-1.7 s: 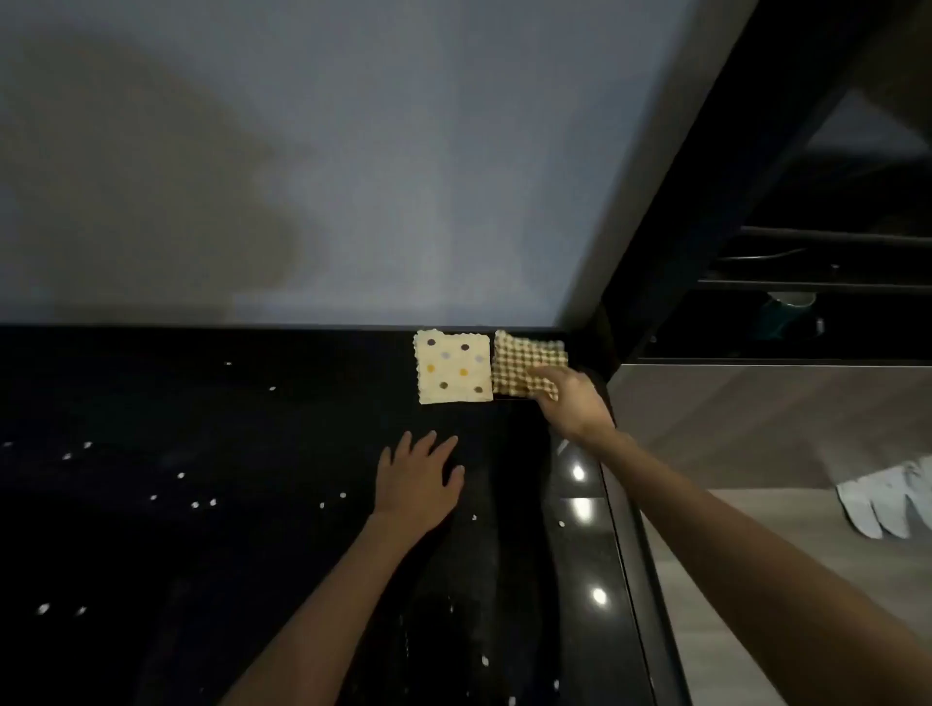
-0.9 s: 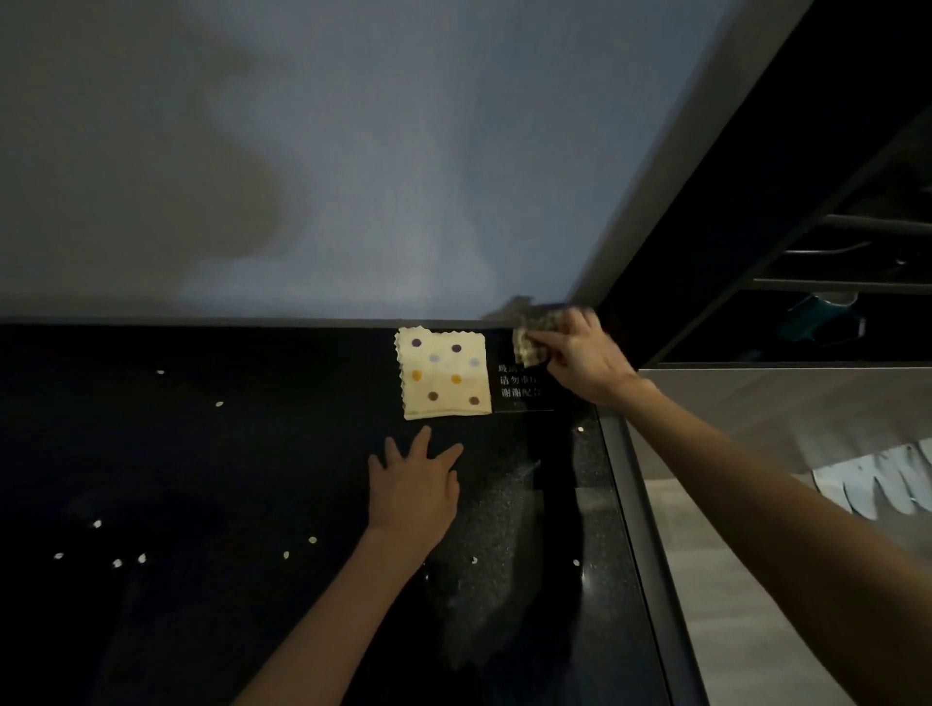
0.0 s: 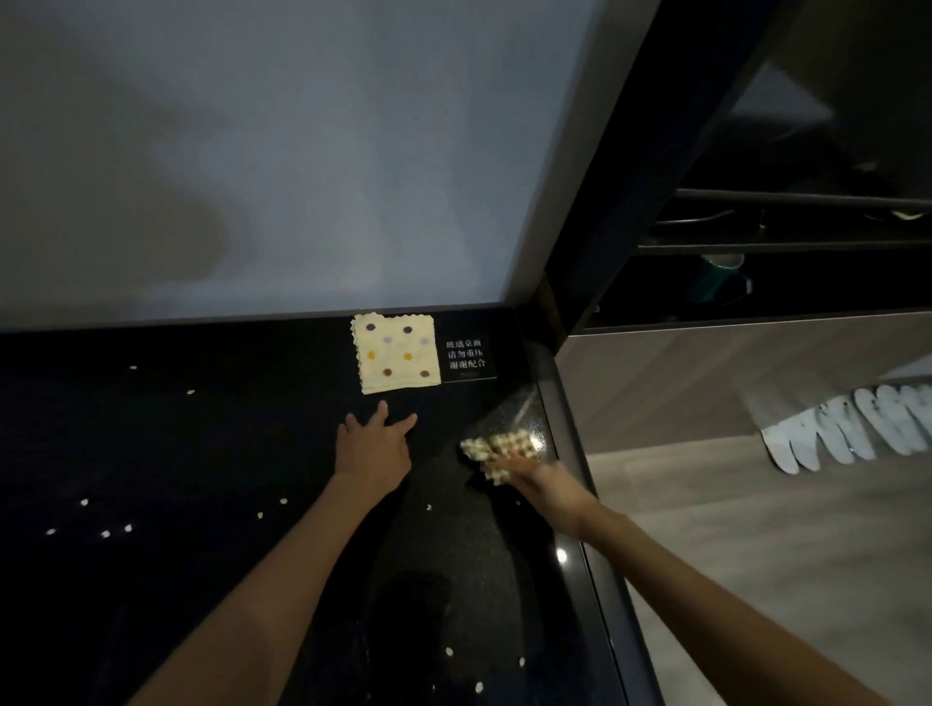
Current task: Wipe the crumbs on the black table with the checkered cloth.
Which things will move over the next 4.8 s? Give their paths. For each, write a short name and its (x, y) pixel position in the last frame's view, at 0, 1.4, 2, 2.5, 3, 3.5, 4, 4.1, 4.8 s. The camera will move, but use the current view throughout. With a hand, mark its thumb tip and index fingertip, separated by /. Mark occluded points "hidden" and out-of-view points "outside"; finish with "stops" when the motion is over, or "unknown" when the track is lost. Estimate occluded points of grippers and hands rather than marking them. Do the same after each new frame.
checkered cloth: (502, 451) (527, 387) (433, 284) (429, 393) (538, 425) (437, 501) (528, 421) (546, 432) (571, 555)
cream polka-dot cloth: (396, 352) (485, 298) (509, 346) stops
left hand: (404, 441)/(414, 409) (467, 305)/(464, 297) (357, 394)/(365, 355) (345, 412)/(361, 363) (383, 478)/(396, 428) (365, 476)/(396, 430) (348, 478)/(388, 431) (347, 480)/(390, 431) (360, 508)/(388, 461)
right hand: (508, 474)/(486, 461) (524, 406)/(518, 376) (431, 303)/(440, 288) (413, 421)/(393, 398) (549, 446)/(545, 402) (416, 518)/(405, 480) (532, 432)/(538, 401) (529, 429)/(538, 401) (572, 570)/(578, 527)

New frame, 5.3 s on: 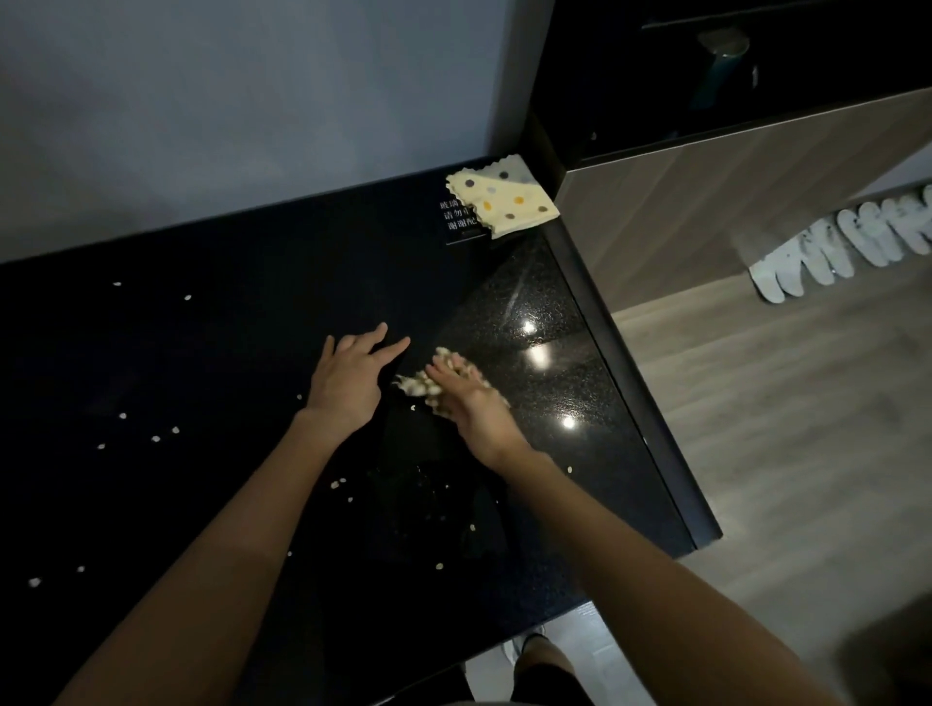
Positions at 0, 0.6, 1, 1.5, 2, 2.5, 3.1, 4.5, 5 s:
checkered cloth: (444, 383) (606, 442) (407, 388) (615, 414) (485, 457) (552, 451) (391, 519) (261, 509) (508, 541)
left hand: (366, 375)/(404, 328) (357, 367)/(384, 317) (293, 464)/(297, 417) (312, 505)/(305, 449) (303, 512)/(299, 452) (279, 528)/(290, 459) (276, 618)/(217, 557) (275, 685)/(175, 595) (272, 692)/(174, 598)
right hand: (451, 398)/(433, 359) (586, 452)/(589, 407) (404, 407)/(385, 367) (631, 428)/(617, 386) (469, 474)/(462, 431) (565, 462)/(551, 421) (382, 528)/(379, 479) (277, 519)/(268, 485) (487, 547)/(497, 498)

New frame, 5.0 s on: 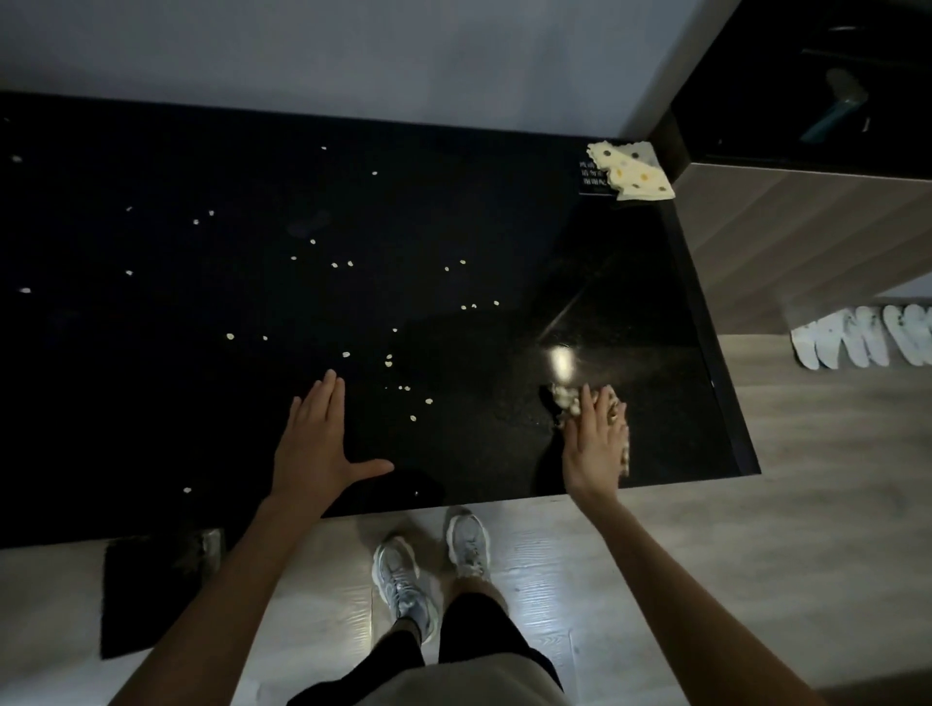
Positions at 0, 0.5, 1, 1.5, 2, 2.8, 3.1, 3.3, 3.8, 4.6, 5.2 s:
checkered cloth: (591, 419) (442, 301) (519, 240) (437, 257) (519, 186) (362, 188) (374, 199) (492, 168) (439, 186) (487, 216) (407, 157)
left hand: (396, 464)/(338, 375) (359, 440)/(313, 367) (338, 346)/(328, 320) (324, 285)/(334, 261) (312, 272)/(262, 237) (320, 286)/(256, 238) (320, 285)/(254, 237) (322, 286)/(256, 239) (319, 289)/(255, 239) (320, 288)/(256, 237) (305, 283)/(252, 230)
right hand: (573, 419)/(587, 386) (430, 313)/(430, 277) (526, 242)/(523, 221) (432, 267)/(425, 234) (520, 195)/(517, 164) (359, 202)/(344, 176) (384, 198)/(368, 181) (499, 171)/(496, 148) (426, 194)/(426, 168) (475, 217)/(473, 198) (399, 152)/(396, 134)

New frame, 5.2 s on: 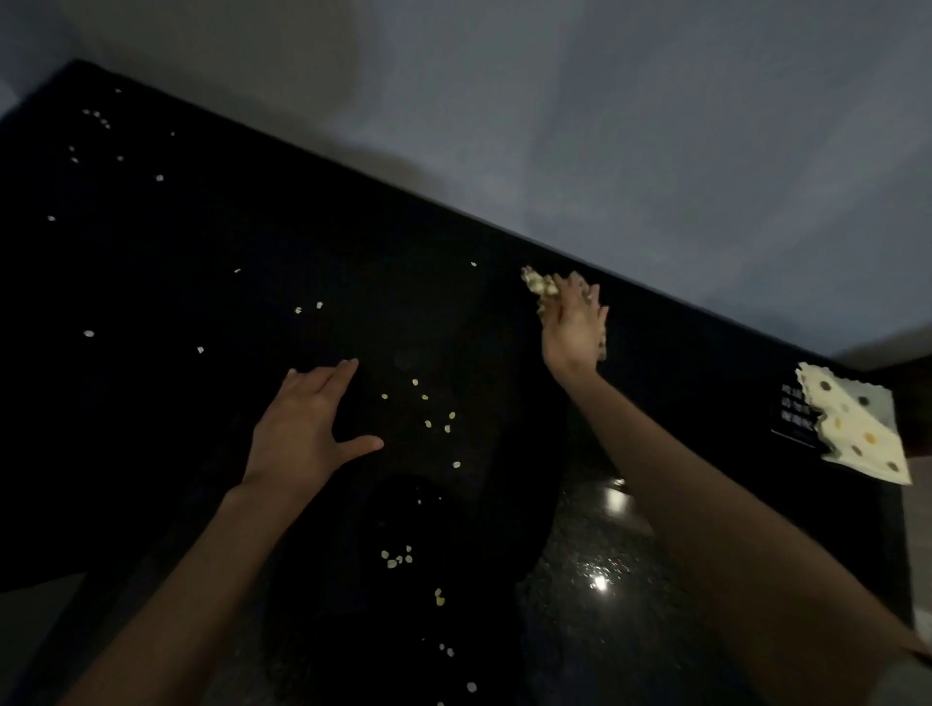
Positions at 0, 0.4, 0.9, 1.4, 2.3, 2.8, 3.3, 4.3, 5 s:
checkered cloth: (565, 304) (443, 245) (375, 398) (287, 533) (380, 454) (457, 600) (474, 474) (585, 687) outside
left hand: (383, 436)/(352, 349) (380, 428)/(353, 346) (266, 449)/(257, 378) (161, 597)/(171, 502) (220, 615)/(206, 469) (214, 617)/(209, 473) (217, 616)/(216, 477) stops
right hand: (559, 298)/(562, 273) (429, 249)/(422, 226) (362, 410)/(342, 384) (292, 522)/(280, 490) (368, 467)/(352, 429) (463, 609)/(463, 552) (467, 488)/(474, 448) outside/(611, 684) outside/(522, 702)

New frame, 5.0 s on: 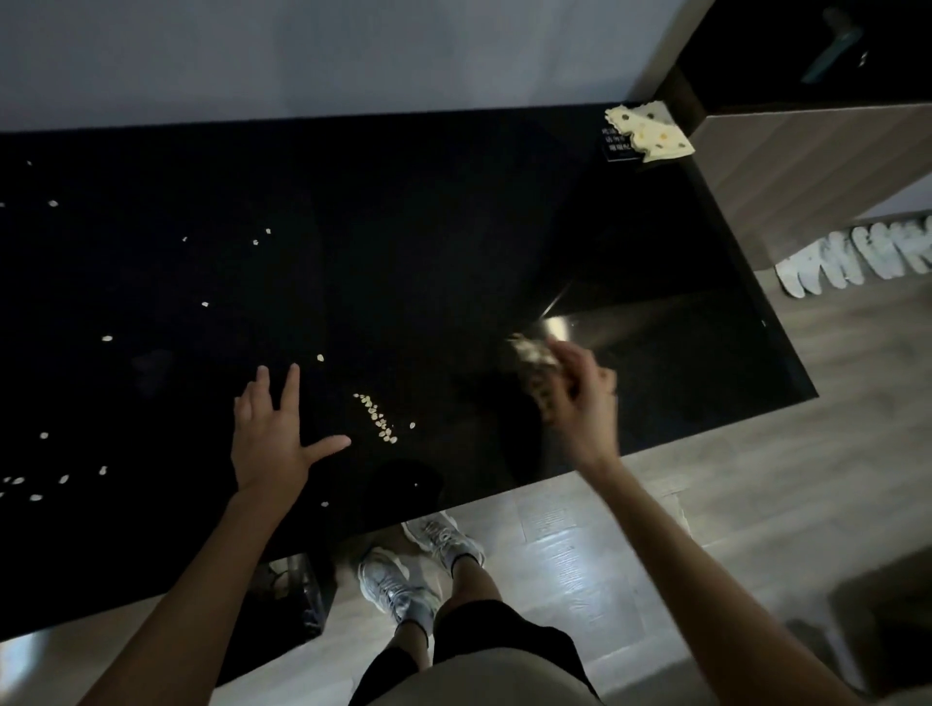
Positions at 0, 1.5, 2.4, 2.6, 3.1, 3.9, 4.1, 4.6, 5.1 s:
checkered cloth: (536, 370) (556, 417) (476, 387) (616, 387) (403, 431) (401, 473) (279, 478) (143, 521) (355, 284)
left hand: (349, 436)/(290, 367) (432, 491)/(364, 440) (344, 510)/(286, 467) (324, 523)/(273, 477) (240, 574)/(200, 521) (121, 601)/(116, 553) (91, 612)/(87, 562) outside (110, 365)/(104, 327)
right hand: (548, 371)/(548, 339) (567, 427)/(558, 399) (499, 380)/(469, 344) (629, 380)/(620, 345) (421, 433)/(411, 391) (420, 458)/(411, 423) (299, 455)/(281, 421) (151, 487)/(126, 458) (365, 253)/(354, 230)

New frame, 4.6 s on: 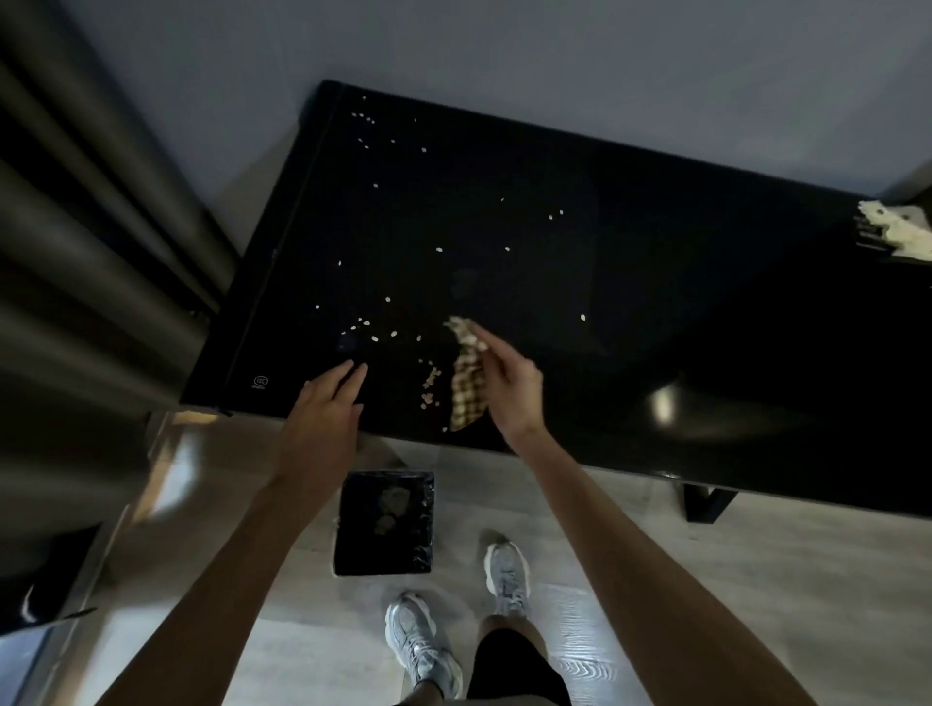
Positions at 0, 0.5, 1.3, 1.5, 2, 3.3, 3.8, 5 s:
checkered cloth: (467, 376) (635, 267) (539, 170) (523, 226) (572, 155) (524, 210) (579, 227) (587, 321)
left hand: (356, 407)/(358, 371) (472, 261)/(470, 235) (454, 232)/(455, 211) (449, 232)/(453, 209) (441, 248)/(452, 216) (441, 241)/(455, 208) (415, 241)/(425, 212) (390, 390)/(331, 345)
right hand: (486, 352)/(474, 326) (658, 245)/(652, 226) (550, 174)/(536, 154) (536, 230)/(512, 220) (582, 162)/(578, 145) (540, 226)/(531, 210) (588, 215)/(580, 198) (592, 318)/(600, 296)

